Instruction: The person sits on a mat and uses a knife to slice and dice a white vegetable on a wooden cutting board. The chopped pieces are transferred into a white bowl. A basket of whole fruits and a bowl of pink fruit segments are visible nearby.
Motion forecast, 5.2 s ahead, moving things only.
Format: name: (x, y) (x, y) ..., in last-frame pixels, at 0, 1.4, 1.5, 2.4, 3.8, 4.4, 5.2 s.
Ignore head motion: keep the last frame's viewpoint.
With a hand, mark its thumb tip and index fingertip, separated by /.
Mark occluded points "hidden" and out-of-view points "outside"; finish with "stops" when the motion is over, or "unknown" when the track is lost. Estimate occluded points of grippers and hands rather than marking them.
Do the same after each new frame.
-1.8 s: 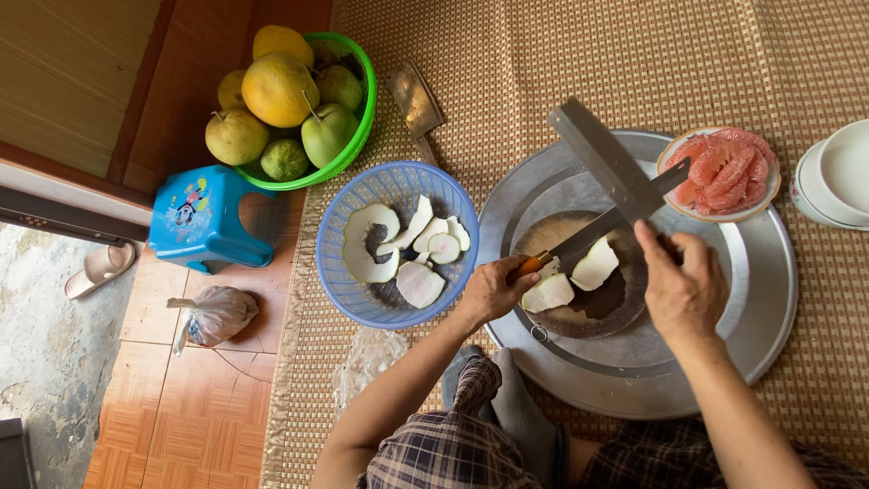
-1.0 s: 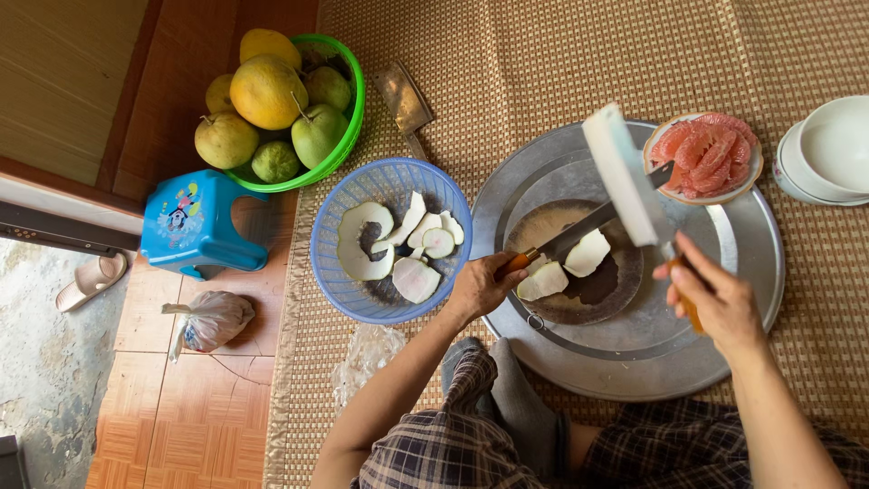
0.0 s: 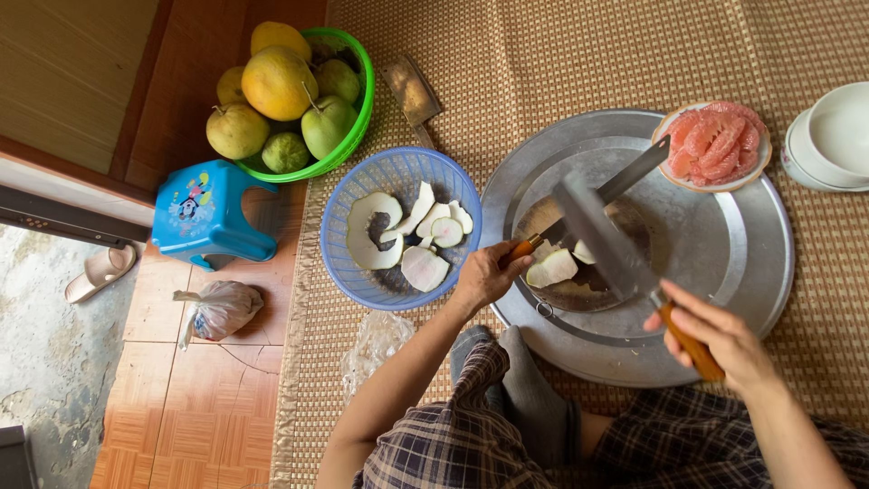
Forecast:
cleaver with dark brown handle: (614, 247) (700, 168) (708, 166) (655, 238) (605, 244) (586, 216) (579, 200)
knife with orange handle: (604, 192) (436, 96) (438, 98) (435, 91) stops
white pomelo peel piece: (584, 253) (584, 253) (584, 253) (573, 231) (573, 215) (570, 219) (566, 212)
left hand: (531, 262)/(521, 244) (479, 133)/(449, 108) (488, 135)/(460, 106) (577, 232)/(576, 213) stops
right hand: (679, 316)/(661, 282) (700, 244)/(690, 233) (698, 244)/(691, 238) (652, 301)/(673, 263) (631, 328)/(628, 285) (622, 296)/(614, 252) (611, 278)/(600, 234)

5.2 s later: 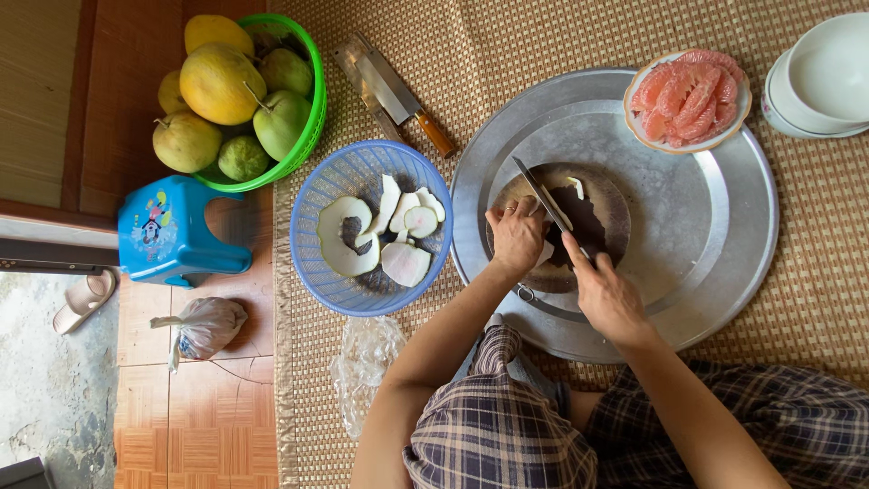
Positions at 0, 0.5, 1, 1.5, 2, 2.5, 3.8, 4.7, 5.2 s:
cleaver with dark brown handle: (546, 201) (568, 243) (563, 237) (584, 241) (579, 250) (579, 266) (556, 256) (556, 251) (532, 224)
white pomelo peel piece: (538, 208) (541, 207) (535, 210) (541, 218) (541, 218) (541, 219) (531, 235) (528, 222) (523, 226)
white pomelo peel piece: (545, 253) (545, 253) (545, 253) (537, 258) (494, 235) (471, 249) stops
left hand: (546, 225)/(541, 215) (545, 223)/(538, 213) (545, 226)/(541, 213) (534, 263)/(511, 233) (482, 246)/(477, 224) (526, 235)/(528, 228) (532, 254)/(529, 235) (530, 241)/(527, 219) (528, 240)/(528, 220)
right hand: (583, 276)/(569, 234) (600, 321)/(589, 281) (598, 317)/(588, 275) (609, 327)/(612, 285) (607, 334)/(608, 295) (596, 342)/(604, 299) (578, 334)/(577, 296) (579, 329)/(579, 286) (559, 301)/(555, 264)

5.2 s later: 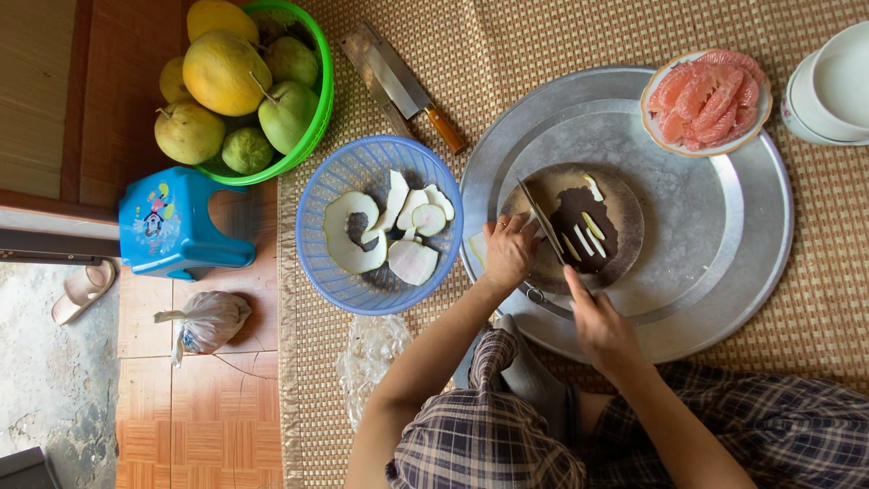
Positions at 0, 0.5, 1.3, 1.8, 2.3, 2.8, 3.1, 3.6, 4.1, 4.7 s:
cleaver with dark brown handle: (545, 227) (574, 259) (524, 207) (576, 252) (540, 207) (575, 266) (549, 228) (570, 249) (540, 219) (568, 265)
right hand: (570, 305)/(568, 268) (612, 356)/(614, 311) (552, 290)/(548, 251) (602, 337)/(606, 295) (568, 289)/(565, 250) (601, 348)/(601, 305) (578, 307)/(573, 268) (596, 332)/(598, 290) (567, 295)/(563, 256) (596, 344)/(594, 302)

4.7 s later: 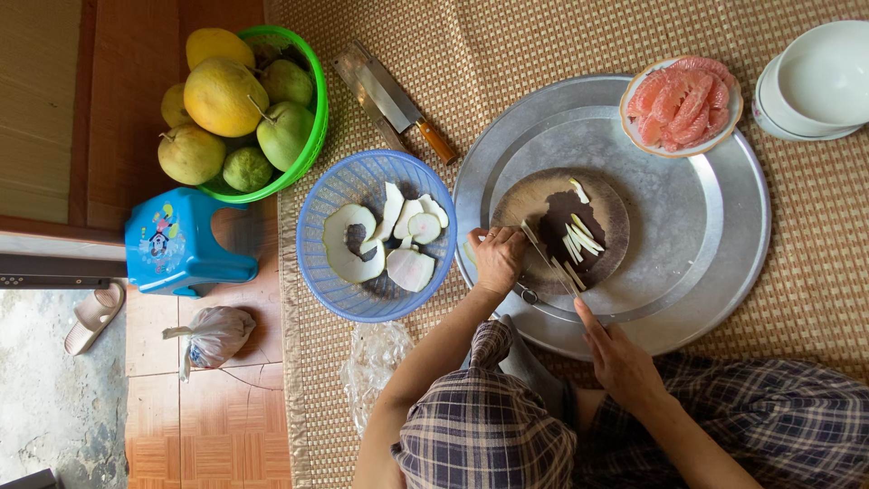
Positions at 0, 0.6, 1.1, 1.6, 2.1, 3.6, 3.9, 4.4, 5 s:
cleaver with dark brown handle: (555, 265) (524, 214) (608, 211) (662, 224) stops
white pomelo peel piece: (530, 238) (534, 252) (574, 251) (576, 251) (574, 254) (586, 250) (582, 243) (536, 216) (536, 221)
left hand: (522, 239)/(523, 236) (532, 257)/(533, 253) (533, 248)/(540, 237) (559, 271)/(566, 265) (548, 274)/(560, 268) (578, 256)/(596, 244) (574, 255)/(588, 242) (538, 236)/(539, 218) (542, 245)/(533, 209)
right hand: (587, 340)/(582, 300) (552, 286)/(551, 248) (638, 291)/(633, 263) (660, 296)/(666, 268) (570, 289)/(580, 277) (586, 267)/(605, 233) (583, 252)/(588, 216) (582, 249)/(594, 214) (663, 287)/(683, 261)

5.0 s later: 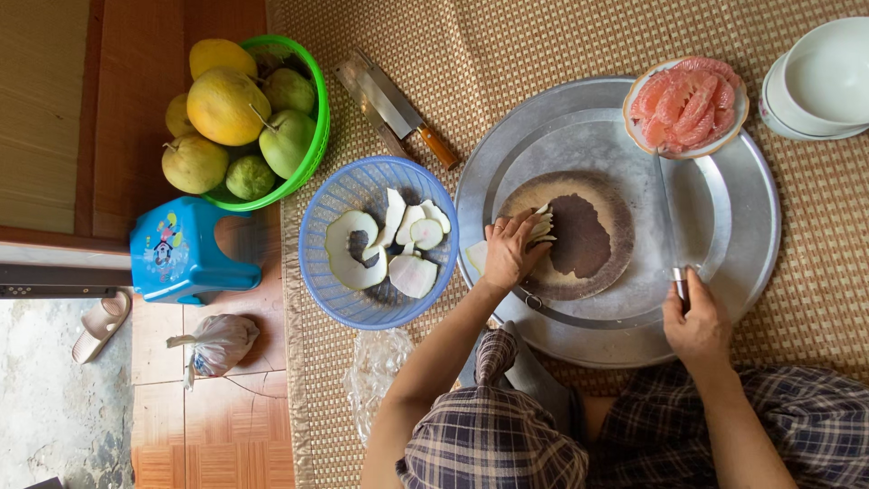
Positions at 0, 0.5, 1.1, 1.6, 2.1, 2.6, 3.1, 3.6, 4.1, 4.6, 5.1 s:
cleaver with dark brown handle: (669, 224) (562, 237) (570, 261) (535, 224) (581, 263) (553, 220) (580, 269) (546, 219) (581, 272) (539, 213) (576, 264)
white pomelo peel piece: (540, 224) (540, 227) (536, 224) (535, 224) (549, 220) (549, 222) (550, 222) (552, 223) stops
left hand: (547, 248)/(537, 213) (543, 240)/(539, 218) (541, 238)/(534, 230) (534, 240)/(536, 232) (549, 236)/(551, 226) (550, 237)/(553, 227) (547, 235)/(547, 232) (543, 242)/(546, 234) (546, 233)/(544, 231) (540, 239)/(542, 234) (544, 235)/(539, 236)
right hand: (672, 290)/(691, 263) (598, 309)/(592, 277) (601, 341)/(598, 300) (572, 302)/(563, 263) (613, 346)/(611, 305) (584, 300)/(578, 261) (617, 357)/(612, 316) (580, 298)/(573, 259) (611, 359)/(610, 315) (576, 289)/(565, 250) (614, 348)/(606, 305)

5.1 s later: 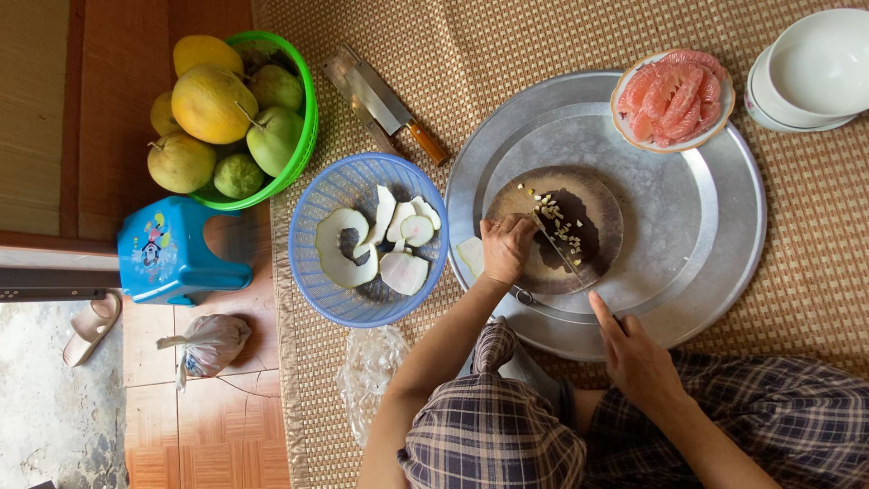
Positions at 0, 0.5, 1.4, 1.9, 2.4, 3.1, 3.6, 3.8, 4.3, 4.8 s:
cleaver with dark brown handle: (565, 255) (528, 213) (568, 248) (560, 237) (562, 245) (564, 250) (541, 224) (544, 223) (582, 245) (629, 248)
white pomelo peel piece: (547, 217) (547, 218) (563, 218) (566, 219) (566, 219) (566, 223) (566, 223) (567, 224) (569, 216) (572, 230)
left hand: (533, 227)/(528, 228) (528, 233)/(528, 228) (543, 223)/(541, 221) (537, 228)/(540, 221) (536, 229)/(536, 222) (536, 225)/(535, 224) (529, 235)/(533, 226) (531, 228)/(534, 224) (576, 267)/(617, 242) (554, 206)/(539, 166)
right hand: (603, 338)/(595, 295) (569, 292)/(558, 251) (607, 334)/(601, 292) (598, 316)/(589, 279) (603, 329)/(593, 285) (598, 329)/(594, 288) (569, 296)/(564, 262) (579, 298)/(577, 263) (637, 309)/(653, 288) (666, 331)/(677, 311)

